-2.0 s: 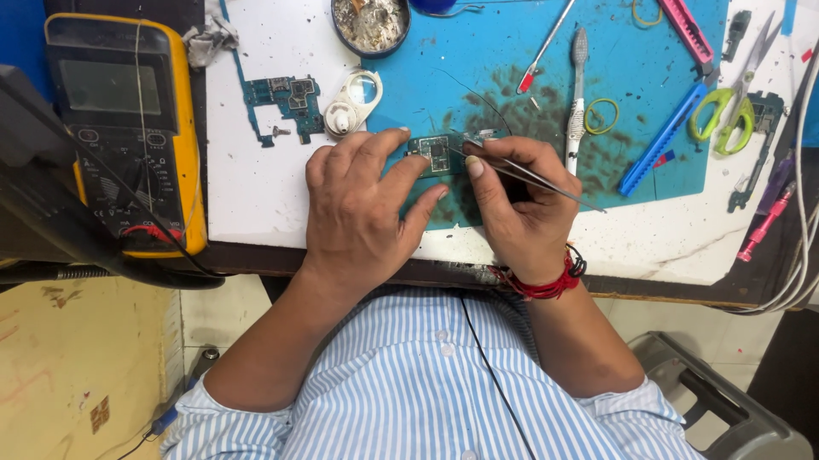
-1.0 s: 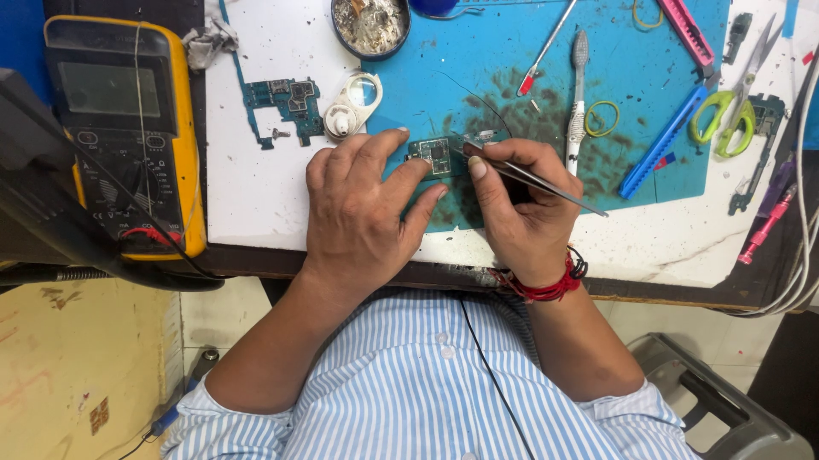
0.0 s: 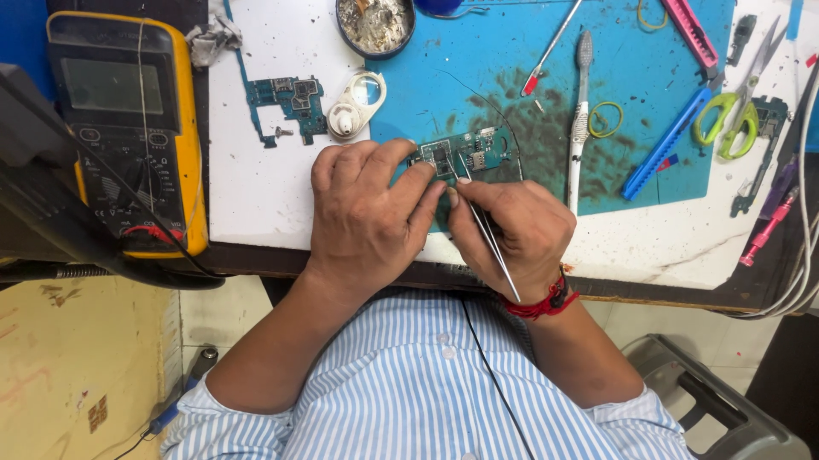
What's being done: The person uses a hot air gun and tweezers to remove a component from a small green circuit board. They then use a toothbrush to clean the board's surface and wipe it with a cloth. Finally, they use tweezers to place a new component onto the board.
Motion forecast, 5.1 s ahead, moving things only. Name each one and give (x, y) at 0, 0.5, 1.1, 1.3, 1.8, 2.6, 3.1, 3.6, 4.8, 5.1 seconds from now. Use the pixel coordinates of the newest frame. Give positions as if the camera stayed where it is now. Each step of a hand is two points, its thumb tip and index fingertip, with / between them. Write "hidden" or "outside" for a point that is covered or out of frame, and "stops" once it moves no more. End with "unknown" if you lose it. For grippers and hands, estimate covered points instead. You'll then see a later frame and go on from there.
metal tweezers: (485, 230) (483, 222) (484, 230) (489, 229) (493, 226) (494, 229) (508, 239) (540, 208) (505, 219) (502, 223)
left hand: (439, 189)/(426, 164) (435, 189)/(427, 167) (436, 189)/(428, 170) (437, 189)/(427, 171) (438, 188)/(427, 171) (438, 189)/(428, 171) (441, 194)/(431, 171) (460, 225)/(427, 205) (455, 209)/(432, 178) (454, 209)/(432, 179)
right hand: (455, 198)/(463, 184) (453, 195)/(460, 178) (454, 198)/(462, 185) (455, 197)/(463, 186) (458, 194)/(467, 182) (459, 196)/(465, 187) (468, 201)/(477, 194) (503, 191)/(519, 172) (476, 192)/(485, 182) (476, 191)/(484, 181)

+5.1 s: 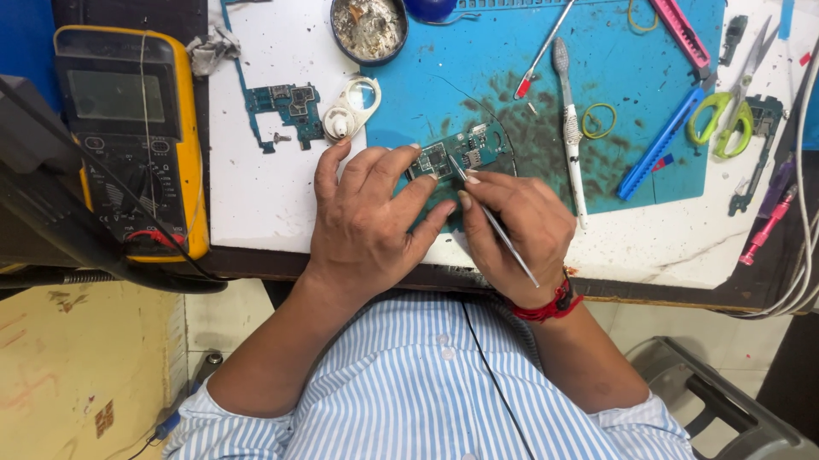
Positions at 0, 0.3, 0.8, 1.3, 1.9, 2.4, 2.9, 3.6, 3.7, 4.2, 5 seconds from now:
metal tweezers: (495, 222) (498, 217) (497, 220) (493, 219) (496, 216) (494, 213) (521, 218) (585, 264) (554, 279) (584, 272) (542, 274)
crumpled dirty white cloth: (211, 51) (211, 51) (211, 51) (211, 51) (211, 51) (211, 51) (211, 51) (211, 51) (211, 51) (211, 51) (407, 208)
left hand: (449, 210)/(426, 181) (449, 210)/(426, 180) (449, 209)/(426, 180) (449, 209)/(426, 180) (449, 208)/(426, 181) (448, 209)/(426, 182) (446, 206)/(427, 177) (456, 326)/(415, 300) (459, 321)/(429, 279) (370, 216)/(345, 218) (386, 193)/(396, 192)
right hand: (469, 191)/(476, 181) (466, 190)/(474, 179) (469, 188)/(476, 176) (467, 188)/(477, 176) (467, 187)/(475, 176) (465, 185)/(474, 173) (482, 190)/(491, 177) (539, 252)/(540, 241) (504, 273)/(509, 260) (530, 262)/(541, 238) (501, 274)/(516, 245)

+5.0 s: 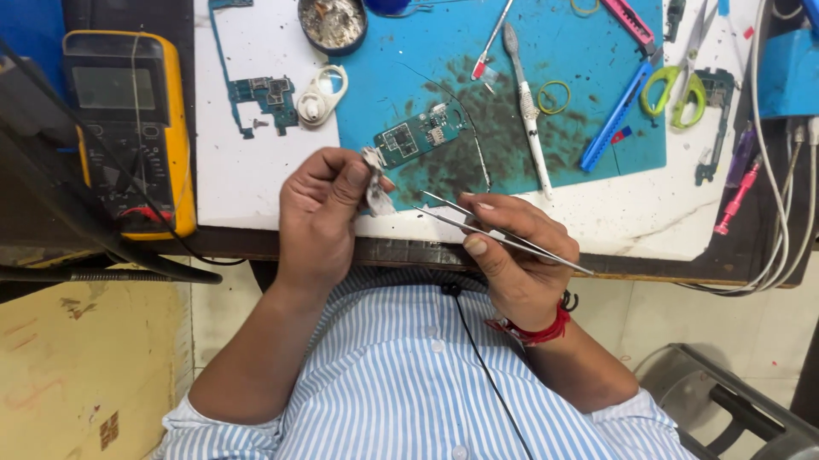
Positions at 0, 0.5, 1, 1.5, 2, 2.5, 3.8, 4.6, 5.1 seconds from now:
small green circuit board: (420, 134) (420, 134) (420, 134) (420, 134) (420, 134) (420, 134) (389, 145) (395, 135) (387, 147)
metal tweezers: (508, 236) (499, 228) (527, 233) (529, 219) (526, 214) (450, 233) (412, 163) (412, 187) (397, 160)
crumpled dirty white cloth: (376, 181) (387, 197) (425, 222) (425, 198) (429, 193) (433, 200) hidden hidden hidden
left hand: (356, 170)/(368, 171) (369, 188)/(382, 176) (409, 218)/(420, 175) (405, 200)/(421, 184) (405, 200)/(415, 180) (411, 204)/(414, 178) (402, 177)/(392, 152) stops
right hand: (471, 241)/(481, 211) (475, 232)/(472, 207) (494, 233)/(495, 217) (497, 213)/(504, 195) (492, 211)/(500, 190) (446, 231)/(450, 185) (427, 156)/(414, 136) (418, 154)/(402, 133) (409, 143)/(400, 121)

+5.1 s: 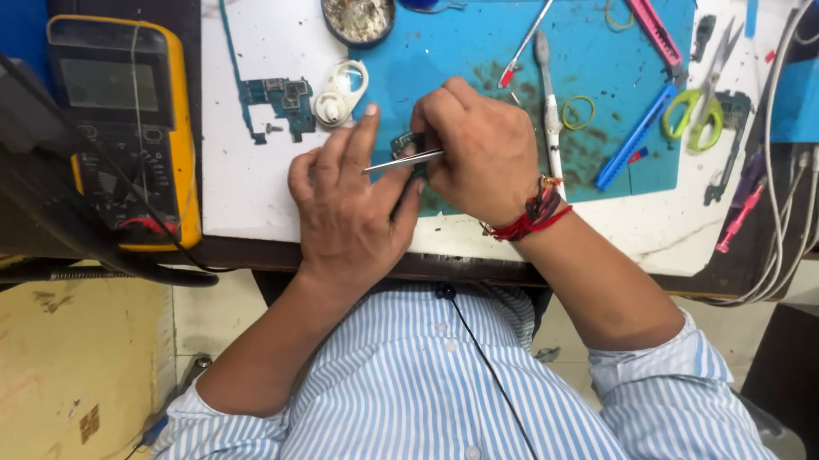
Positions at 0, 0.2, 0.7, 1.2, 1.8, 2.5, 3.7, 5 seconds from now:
small green circuit board: (408, 146) (436, 134) (435, 136) (435, 136) (435, 136) (416, 139) (415, 143) (408, 141)
metal tweezers: (416, 158) (434, 212) (511, 242) (531, 206) (597, 122) stops
crumpled dirty white cloth: hidden hidden (448, 209) (406, 226) (447, 203) hidden hidden hidden
left hand: (419, 182)/(408, 152) (417, 182)/(405, 150) (430, 220)/(427, 169) (421, 227)/(399, 229) (450, 221)/(423, 205) (415, 173)/(394, 133) (419, 183)/(393, 134) (419, 185)/(384, 104)
right hand: (433, 144)/(428, 122) (465, 191)/(452, 174) (463, 219)/(476, 208) (501, 194)/(522, 165) (454, 209)/(450, 181) (438, 144)/(433, 132) (429, 131)/(436, 134) (425, 117)/(432, 120)

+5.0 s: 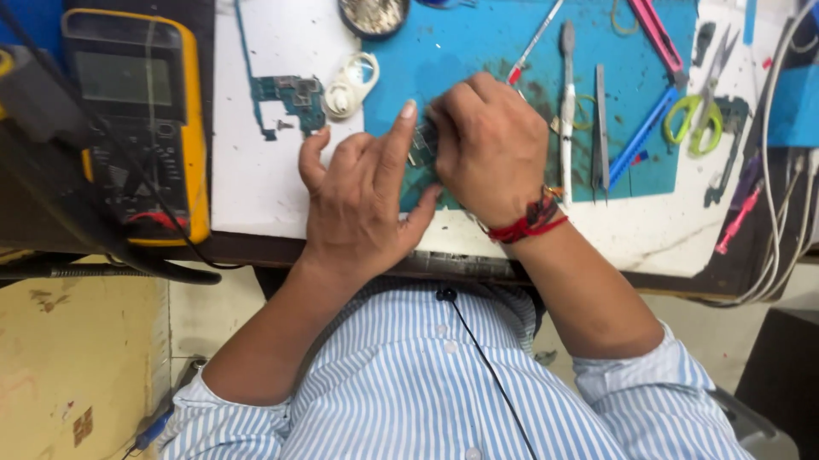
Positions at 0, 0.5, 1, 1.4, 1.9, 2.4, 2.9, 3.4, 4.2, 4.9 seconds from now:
small green circuit board: (424, 143) (451, 134) (462, 143) (463, 149) (455, 147) (460, 144) (457, 147) (455, 144) (454, 146) (440, 143)
crumpled dirty white cloth: hidden (475, 170) (529, 152) (475, 158) (458, 159) (455, 175) (453, 163) (460, 154) (475, 140) (451, 132)
left hand: (431, 186)/(404, 106) (437, 192)/(413, 117) (428, 154)/(455, 80) (441, 184)/(434, 122) (433, 176)/(431, 128) (431, 174)/(429, 127) (428, 180)/(428, 131) (417, 181)/(430, 136) (442, 186)/(432, 136) (432, 174)/(424, 134)
right hand: (441, 119)/(448, 123) (483, 168)/(485, 160) (533, 160)/(539, 145) (481, 166)/(489, 155) (467, 170)/(459, 155) (469, 182)/(462, 168) (462, 182)/(458, 168) (455, 171)/(461, 162) (487, 150)/(490, 136) (467, 173)/(453, 141)

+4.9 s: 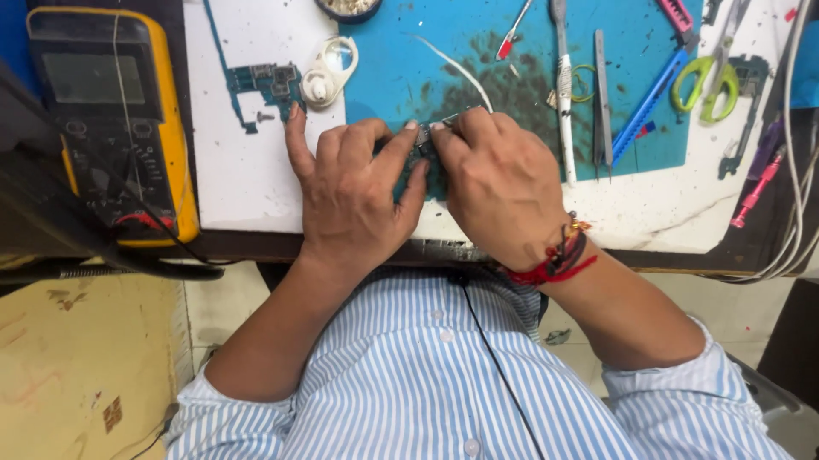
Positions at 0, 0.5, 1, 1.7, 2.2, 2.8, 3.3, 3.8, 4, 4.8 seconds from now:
small green circuit board: (426, 138) (433, 142) (434, 152) (441, 158) (445, 157) (450, 161) (453, 155) (464, 158) stops
metal tweezers: (603, 102) (603, 102) (603, 102) (603, 102) (603, 102) (603, 102) (603, 102) (603, 102) (603, 102) (615, 90)
crumpled dirty white cloth: (436, 126) (449, 126) (471, 138) (459, 175) (487, 141) (470, 167) (467, 173) (452, 196) (460, 192) hidden
left hand: (420, 170)/(409, 130) (422, 171)/(412, 135) (423, 173)/(413, 138) (423, 174)/(413, 137) (421, 175)/(412, 138) (424, 176)/(415, 142) (424, 171)/(403, 115) (425, 174)/(400, 117) (439, 211)/(444, 159) (367, 158)/(358, 154)
right hand: (455, 167)/(439, 135) (471, 160)/(451, 135) (484, 163)/(467, 141) (473, 196)/(460, 173) (492, 178)/(482, 155) (479, 199)/(468, 172) (479, 190)/(470, 171) (467, 220)/(461, 197) (474, 215)/(481, 196) (608, 139)/(636, 109)

